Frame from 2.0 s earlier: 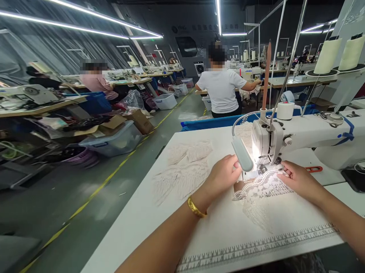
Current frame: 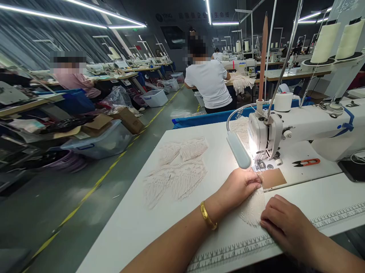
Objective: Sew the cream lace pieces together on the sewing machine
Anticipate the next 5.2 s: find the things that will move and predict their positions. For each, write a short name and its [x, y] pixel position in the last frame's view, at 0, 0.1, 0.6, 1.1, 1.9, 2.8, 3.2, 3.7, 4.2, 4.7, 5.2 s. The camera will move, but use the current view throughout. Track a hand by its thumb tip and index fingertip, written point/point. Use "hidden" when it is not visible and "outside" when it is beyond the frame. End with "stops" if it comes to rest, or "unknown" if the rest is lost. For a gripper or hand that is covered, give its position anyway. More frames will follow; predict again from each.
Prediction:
cream lace piece: [254, 205] [254, 205] [254, 205] [253, 203] [254, 203] [258, 193] [258, 190] [258, 188] [260, 184] [258, 182] [259, 181]
left hand: [261, 184]/[263, 187] [261, 185]/[265, 186] [259, 185]/[259, 177] [246, 179]/[250, 173] [246, 180]/[254, 183] [257, 180]/[255, 181] [255, 177]/[255, 178] [255, 179]/[255, 178] [252, 181]/[252, 189] [249, 185]/[252, 191] [256, 184]/[257, 191]
right hand: [263, 220]/[265, 228] [263, 219]/[265, 227] [263, 220]/[265, 228] [265, 195]/[258, 192] [262, 187]/[255, 185] [273, 185]/[261, 187] [272, 184]/[260, 184] [272, 185]/[266, 191] [271, 182]/[266, 189] [270, 189]/[261, 194] [269, 189]/[263, 196]

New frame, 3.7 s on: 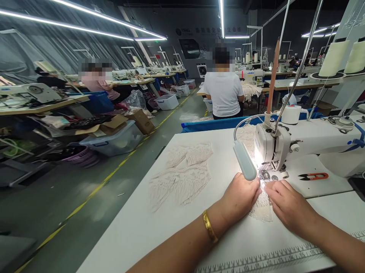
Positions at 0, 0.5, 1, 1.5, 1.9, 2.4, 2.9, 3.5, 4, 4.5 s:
cream lace piece: [262, 200] [264, 196] [262, 194] [263, 192] [263, 190] [262, 187] [261, 184] [260, 181] [260, 178] [257, 173]
left hand: [259, 190]/[259, 189] [257, 192]/[255, 201] [253, 196]/[255, 203] [261, 195]/[260, 203] [260, 191]/[260, 199] [256, 190]/[259, 199] [259, 188]/[261, 198] [258, 190]/[258, 199] [256, 194]/[258, 201] [259, 181]/[258, 190]
right hand: [277, 198]/[270, 204] [275, 195]/[270, 202] [274, 202]/[265, 207] [274, 202]/[267, 209] [275, 198]/[265, 201] [276, 198]/[267, 202] [277, 198]/[266, 200] [277, 196]/[270, 202] [275, 196]/[266, 198] [274, 189]/[264, 185]

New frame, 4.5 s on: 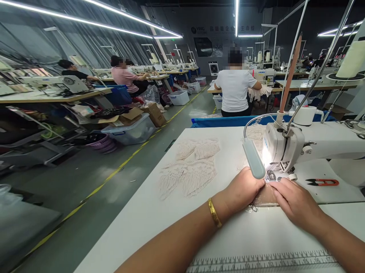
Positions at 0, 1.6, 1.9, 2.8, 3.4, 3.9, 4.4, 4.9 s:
cream lace piece: [263, 173] [248, 162] [248, 162] hidden hidden hidden hidden hidden
cream lace piece: [199, 176] [200, 180] [198, 184] [268, 235] [274, 216] [278, 200] [266, 210] [264, 209]
left hand: [265, 180]/[263, 189] [197, 179]/[199, 182] [201, 177]/[204, 177] [251, 188]/[247, 184] [256, 206]/[252, 205] [267, 215]/[264, 207] [267, 192]/[264, 192] [261, 186]/[263, 190]

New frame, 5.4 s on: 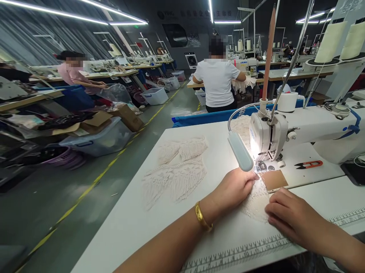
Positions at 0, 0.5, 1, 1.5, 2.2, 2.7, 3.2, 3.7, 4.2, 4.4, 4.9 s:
cream lace piece: [257, 201] [258, 201] [259, 202] [259, 202] [257, 202] [257, 201] [261, 201] [260, 193] [259, 191] stops
left hand: [252, 181]/[258, 185] [251, 181]/[261, 183] [251, 182]/[263, 184] [253, 183]/[263, 183] [248, 178]/[253, 177] [249, 179]/[256, 183] [252, 182]/[251, 193] [257, 183]/[256, 179] [256, 181]/[256, 176] [256, 181]/[257, 177] [255, 180]/[256, 183]
right hand: [271, 213]/[271, 219] [274, 208]/[276, 217] [272, 209]/[277, 218] [273, 214]/[277, 223] [264, 186]/[257, 183] [263, 185]/[257, 184] [278, 190]/[264, 193] [274, 187]/[262, 187] [274, 187]/[265, 190] [273, 187]/[265, 191] [273, 185]/[268, 193]

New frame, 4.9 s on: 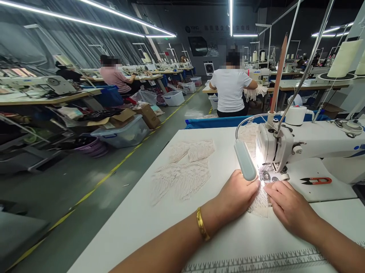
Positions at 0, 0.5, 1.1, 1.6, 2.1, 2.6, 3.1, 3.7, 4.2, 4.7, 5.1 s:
cream lace piece: [261, 199] [262, 194] [264, 193] [264, 192] [263, 190] [262, 186] [262, 182] [261, 180] [260, 174] [244, 165] [243, 162]
left hand: [258, 190]/[259, 193] [253, 197]/[254, 203] [258, 197]/[260, 205] [261, 194]/[258, 204] [256, 192]/[260, 201] [256, 193]/[260, 200] [260, 188]/[261, 195] [259, 191]/[259, 198] [258, 187]/[259, 194] [258, 180]/[254, 191] [256, 180]/[258, 183]
right hand: [276, 198]/[270, 205] [276, 203]/[263, 204] [275, 203]/[268, 211] [275, 203]/[264, 205] [276, 202]/[265, 204] [277, 201]/[266, 203] [278, 197]/[265, 196] [276, 195]/[263, 191] [275, 194]/[263, 191] [274, 185]/[269, 176] [275, 187]/[269, 179]

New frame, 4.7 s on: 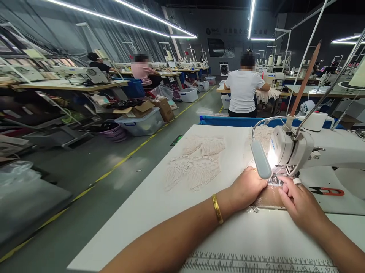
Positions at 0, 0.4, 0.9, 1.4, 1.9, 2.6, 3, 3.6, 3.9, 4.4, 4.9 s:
cream lace piece: [253, 165] [252, 162] [251, 158] [252, 165] [252, 165] hidden hidden hidden hidden hidden hidden
cream lace piece: [204, 173] [204, 173] [204, 173] [208, 170] [208, 175] [267, 201] [285, 226] [280, 201] [266, 218] [263, 217] [261, 215]
left hand: [267, 182]/[262, 191] [264, 181]/[266, 185] [258, 177]/[255, 172] [201, 173]/[203, 174] [200, 173]/[202, 177] [254, 185]/[252, 185] [267, 221]/[254, 210] [272, 202]/[272, 207] [275, 187]/[265, 202] [263, 193]/[267, 187] [257, 191]/[268, 196]
right hand: [282, 188]/[277, 179] [283, 191]/[277, 182] [282, 193]/[277, 186] [282, 195]/[277, 189] [281, 196]/[276, 192] [278, 198]/[274, 182] [298, 208]/[288, 196] [290, 189]/[286, 186] [279, 218]/[273, 193] [279, 235]/[278, 246] [274, 230]/[273, 242]

